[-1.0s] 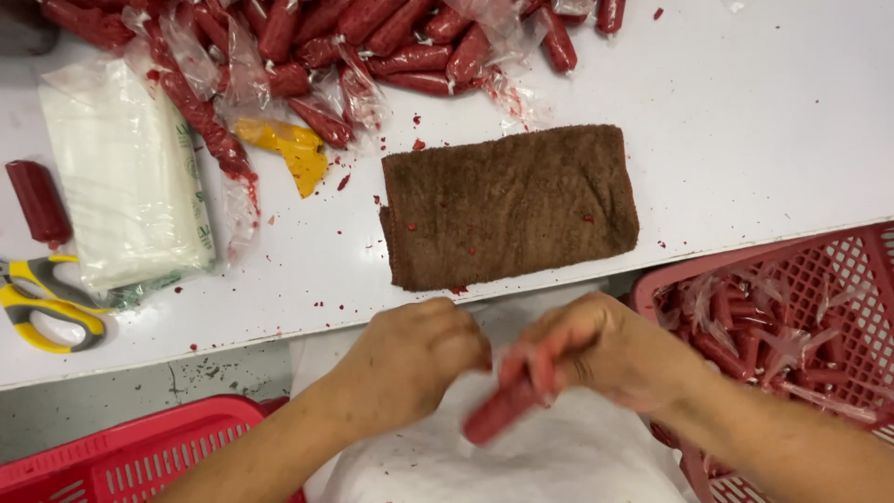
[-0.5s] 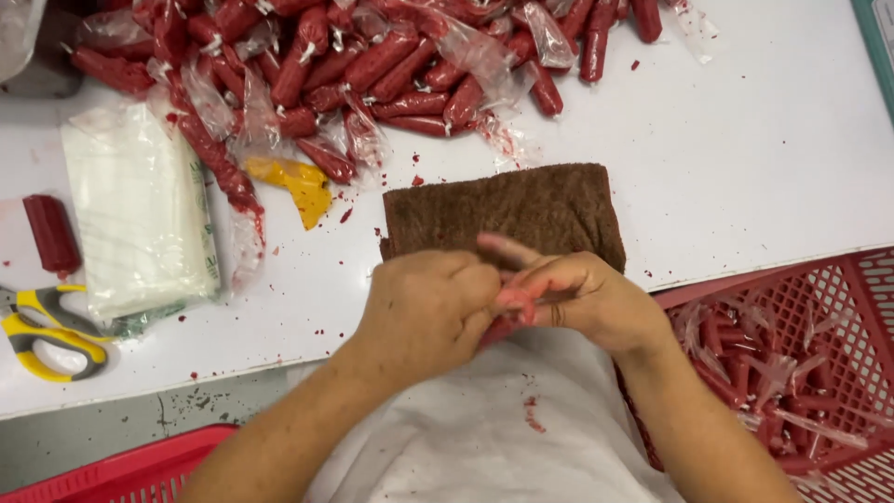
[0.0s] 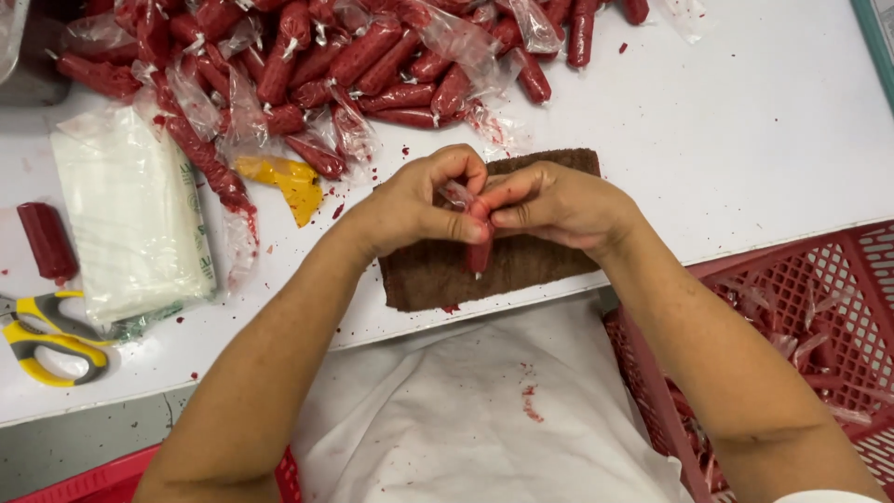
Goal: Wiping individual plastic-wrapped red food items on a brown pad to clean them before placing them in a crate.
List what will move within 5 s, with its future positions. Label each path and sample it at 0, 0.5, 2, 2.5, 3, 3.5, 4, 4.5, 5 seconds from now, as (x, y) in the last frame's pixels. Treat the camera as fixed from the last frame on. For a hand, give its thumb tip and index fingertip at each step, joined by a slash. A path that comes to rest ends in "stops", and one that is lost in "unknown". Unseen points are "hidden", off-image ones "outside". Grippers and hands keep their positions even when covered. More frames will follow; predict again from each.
red plastic-wrapped sausage: (479, 247) (480, 234) (620, 257) hidden hidden hidden hidden hidden hidden
red plastic-wrapped sausage: (532, 77) (532, 77) (532, 77) (547, 115) (489, 260) (529, 251) (508, 272) (496, 244) (505, 281)
left hand: (490, 241)/(472, 202) (479, 184)/(457, 188) (595, 104)/(586, 96) (537, 170)/(548, 158) (481, 226)/(521, 138) (545, 233)/(532, 280) (475, 350)/(464, 373) (533, 287)/(532, 304) (533, 312)/(500, 264)
right hand: (494, 222)/(477, 216) (489, 206)/(464, 182) (609, 234)/(595, 255) (627, 200)/(556, 197) (537, 182)/(517, 187) (536, 251)/(504, 266) (500, 335)/(490, 341) (523, 260)/(521, 254) (519, 285)/(494, 285)

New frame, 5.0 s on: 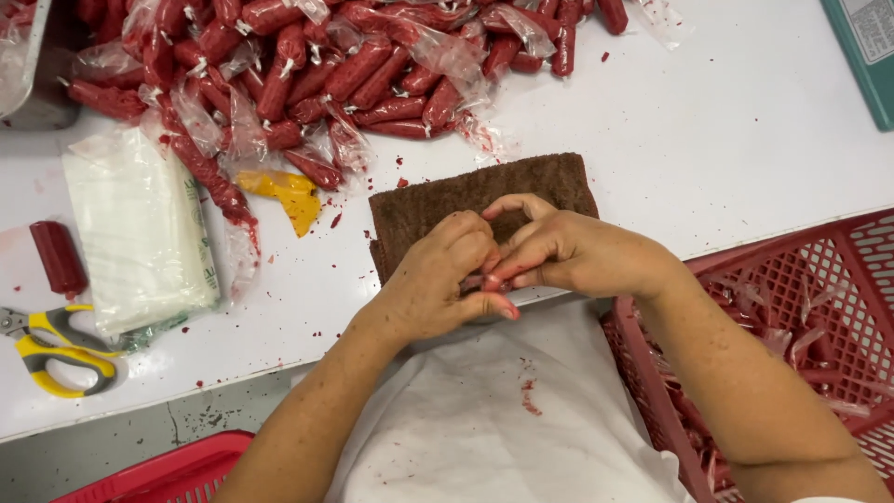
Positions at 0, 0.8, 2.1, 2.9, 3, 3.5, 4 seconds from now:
red plastic-wrapped sausage: (492, 284) (522, 304) hidden hidden hidden hidden hidden
red plastic-wrapped sausage: (564, 46) (564, 46) (541, 227) (481, 277) (475, 291) (462, 320) (493, 288)
left hand: (520, 312)/(488, 268) (539, 269)/(545, 275) (571, 168)/(568, 217) (412, 330)/(465, 358) (452, 355)/(464, 378) (492, 323)/(497, 349) (493, 267)/(479, 247)
right hand: (507, 287)/(483, 289) (518, 280)/(519, 276) (579, 195)/(569, 221) (462, 340)/(468, 340) (467, 356)/(463, 352) (502, 300)/(500, 292) (498, 273)/(494, 279)

